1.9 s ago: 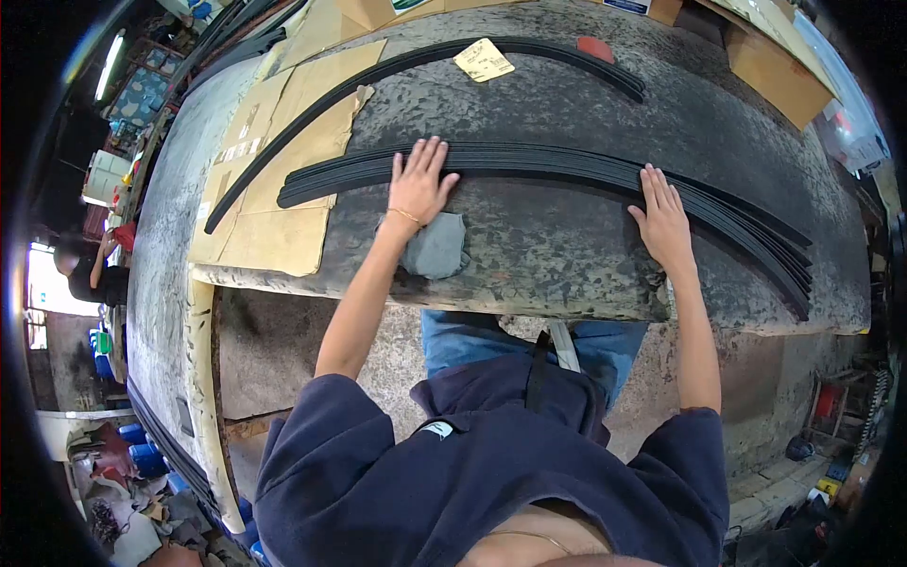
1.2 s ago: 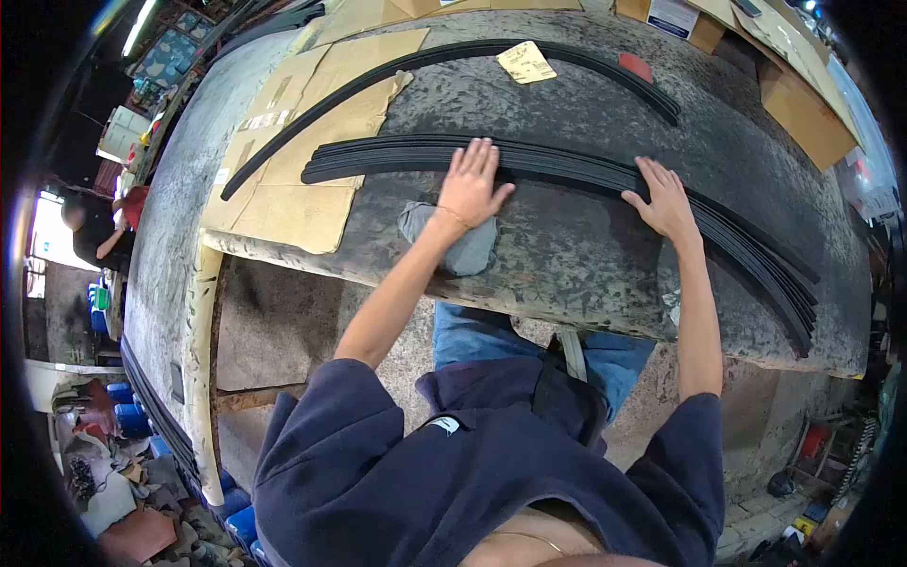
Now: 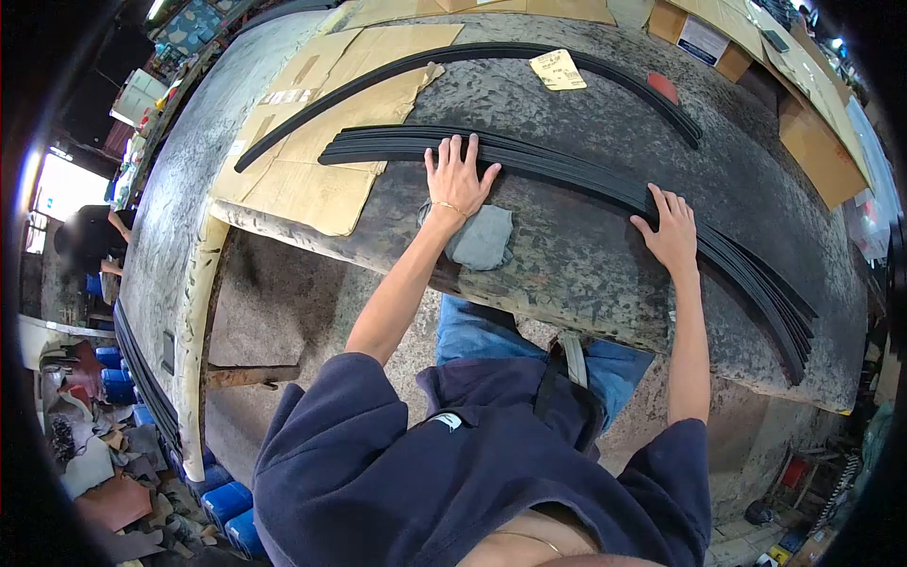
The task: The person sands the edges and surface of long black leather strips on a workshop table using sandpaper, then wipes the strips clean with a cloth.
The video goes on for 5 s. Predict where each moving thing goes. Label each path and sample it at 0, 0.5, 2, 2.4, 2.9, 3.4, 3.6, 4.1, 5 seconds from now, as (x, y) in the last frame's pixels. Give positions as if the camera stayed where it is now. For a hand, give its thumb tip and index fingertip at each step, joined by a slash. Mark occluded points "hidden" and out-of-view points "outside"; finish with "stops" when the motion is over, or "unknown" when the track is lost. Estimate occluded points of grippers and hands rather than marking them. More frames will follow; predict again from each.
yellow sandpaper piece: (558, 69) (558, 69) (558, 69) (558, 69) (558, 69) (556, 79) (557, 88) (484, 149) (461, 144)
left hand: (498, 166)/(470, 135) (470, 161)/(449, 123) (481, 171)/(476, 140) (491, 199)/(475, 148) (516, 169)/(509, 163) (560, 92)/(550, 80) (574, 109)/(553, 84) (519, 178)/(528, 152) (486, 156)/(492, 144)
right hand: (635, 217)/(652, 184) (640, 222)/(653, 189) (520, 179)/(537, 149) stops

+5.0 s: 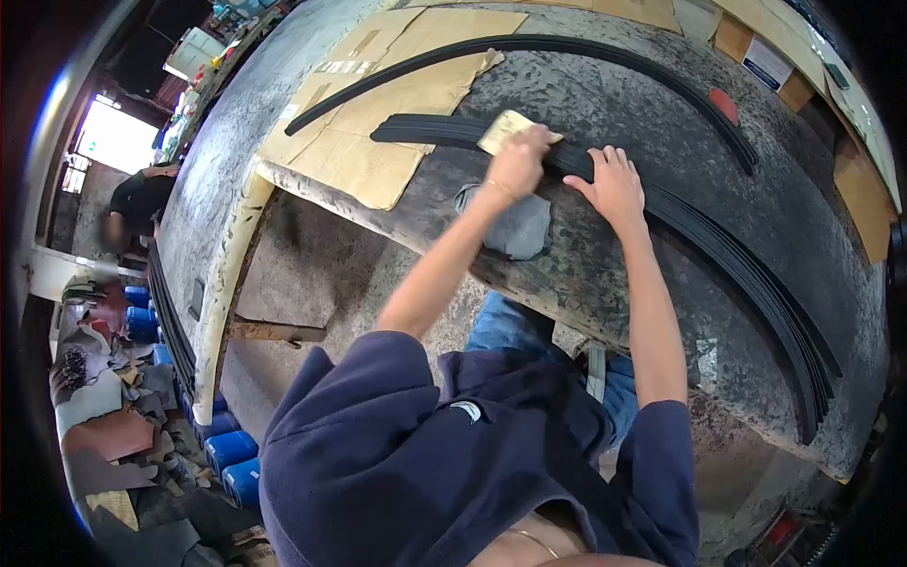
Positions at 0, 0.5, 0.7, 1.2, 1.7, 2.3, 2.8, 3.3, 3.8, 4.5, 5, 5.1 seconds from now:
yellow sandpaper piece: (513, 135) (533, 145) (505, 143) (559, 155) (575, 157) (522, 134) (452, 124) (441, 127) (470, 115) (511, 101) stops
left hand: (537, 150)/(544, 138) (559, 162)/(564, 145) (545, 152)/(546, 139) (589, 174)/(596, 160) (602, 181)/(610, 168) (547, 151)/(552, 144) (481, 132)/(482, 126) (463, 138)/(469, 126) (579, 113)/(583, 106) (609, 209)/(605, 163) (484, 144)/(482, 118) (467, 140)/(463, 114)
right hand: (567, 180)/(594, 155) (575, 184)/(598, 154) (619, 206)/(651, 178) stops

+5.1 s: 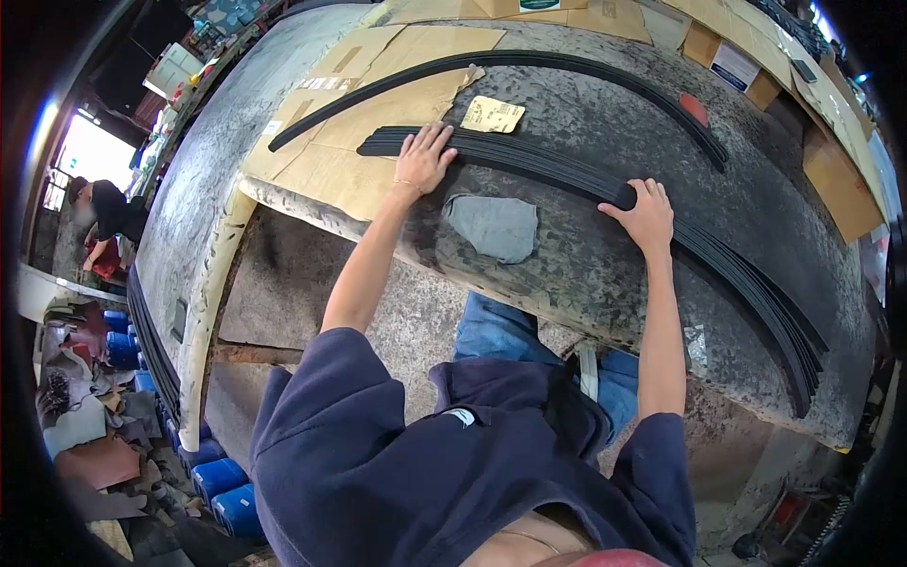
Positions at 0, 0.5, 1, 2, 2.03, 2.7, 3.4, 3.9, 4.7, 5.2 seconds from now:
wide bundle of black leather strips: (621, 196) (619, 195) (636, 204) (600, 186) (601, 187) (603, 188) (645, 209) (650, 210) (620, 201) (648, 217)
left hand: (453, 151)/(448, 127) (393, 140)/(377, 126) (509, 172)/(508, 136) (463, 161)/(446, 126) (463, 161)/(446, 126) (463, 162)/(444, 127) (452, 155)/(440, 122) (447, 151)/(436, 120) (463, 177)/(446, 144) (516, 211)/(497, 176)
right hand: (601, 207)/(633, 185) (601, 208)/(632, 185) (601, 208)/(633, 183) (601, 204)/(633, 181) (601, 205)/(632, 181) (602, 205)/(632, 181) (600, 213)/(633, 194) (601, 213)/(632, 193) (618, 224)/(640, 193) (666, 246)/(682, 215)

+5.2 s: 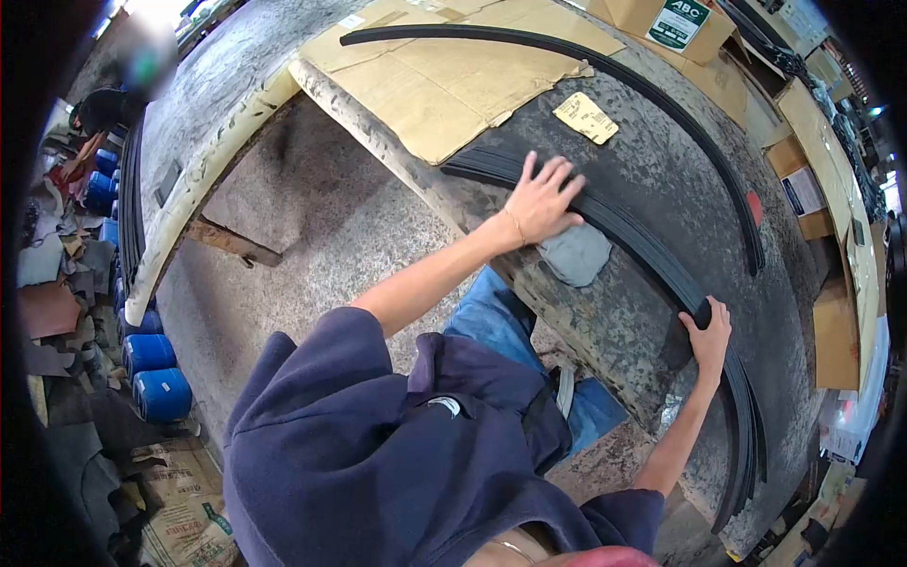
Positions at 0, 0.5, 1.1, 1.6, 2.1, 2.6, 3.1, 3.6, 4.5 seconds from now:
wide bundle of black leather strips: (680, 283) (680, 283) (688, 300) (683, 285) (670, 268) (663, 259) (670, 269) (687, 283) (693, 285)
grey cloth: (574, 251) (558, 234) (424, 80) stops
left hand: (577, 221)/(575, 180) (550, 221)/(544, 227) (498, 190)/(496, 149) (492, 188)/(492, 154) (469, 176)/(473, 161) (472, 181)/(479, 162) (464, 180)/(464, 158) (470, 181)/(466, 155) (455, 219)/(435, 173)
right hand: (684, 316)/(709, 297) (684, 311)/(710, 296) (681, 313)/(710, 299) (683, 314)/(710, 301) (684, 315)/(709, 298) (687, 318)/(710, 302) (688, 321)/(711, 302) (687, 321)/(710, 302) (528, 236)/(533, 194)

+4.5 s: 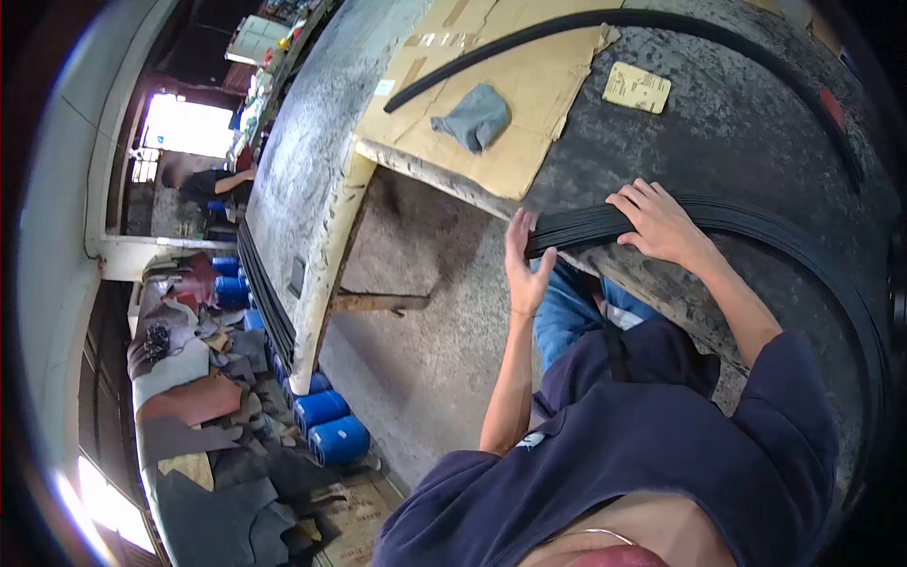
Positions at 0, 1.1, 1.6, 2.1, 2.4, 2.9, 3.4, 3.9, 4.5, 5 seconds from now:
wide bundle of black leather strips: (794, 244) (746, 232) (743, 229) (721, 234) (718, 238) (694, 236) (692, 235) (692, 234) (697, 227) (690, 229)
left hand: (552, 248)/(519, 212) (558, 276)/(515, 245) (573, 247)/(525, 228) (541, 239)/(531, 239) (549, 242)/(532, 239) (545, 244)/(541, 240) (542, 242)/(534, 234) (538, 242)/(533, 235) (532, 240)/(537, 239) (566, 274)/(528, 252)
right hand: (623, 240)/(612, 200) (695, 226)/(699, 166) (745, 243)/(758, 205) (581, 227)/(579, 217) (567, 237)/(572, 228) (544, 240)/(549, 232) (557, 239)/(560, 230) (568, 234)/(569, 227) (588, 274)/(561, 229) (579, 264)/(555, 230)

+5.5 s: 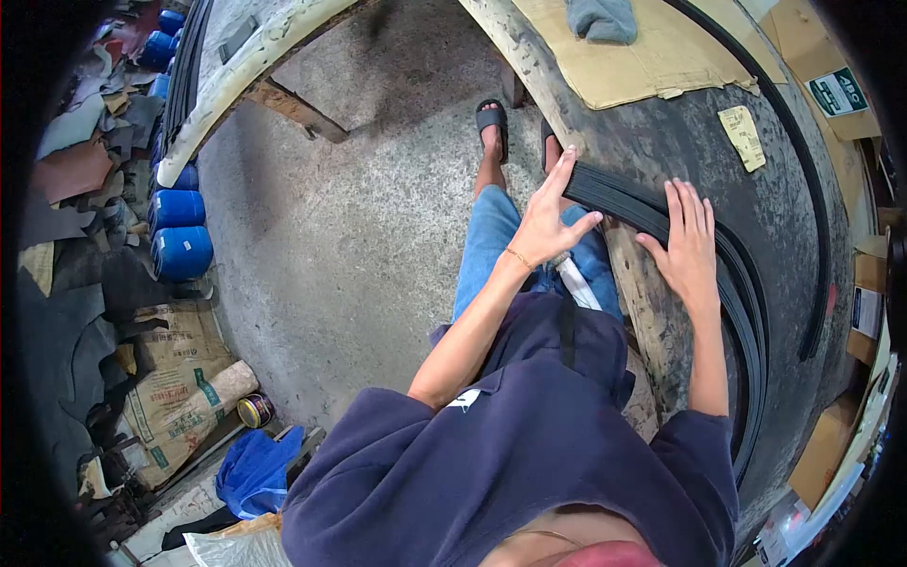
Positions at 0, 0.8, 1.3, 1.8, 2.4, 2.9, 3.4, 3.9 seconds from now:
wide bundle of black leather strips: (737, 281) (764, 285) (763, 286) (758, 283) (763, 288) (763, 293) stops
left hand: (597, 217)/(570, 149) (641, 245)/(651, 189) (672, 257)/(673, 199) (596, 213)/(576, 174) (595, 210)/(593, 186) (583, 196)/(588, 190) (583, 192)/(597, 192) (585, 184)/(595, 186)
right hand: (641, 230)/(673, 180) (672, 234)/(691, 201) (675, 256)/(699, 205) (658, 236)/(676, 191) unknown

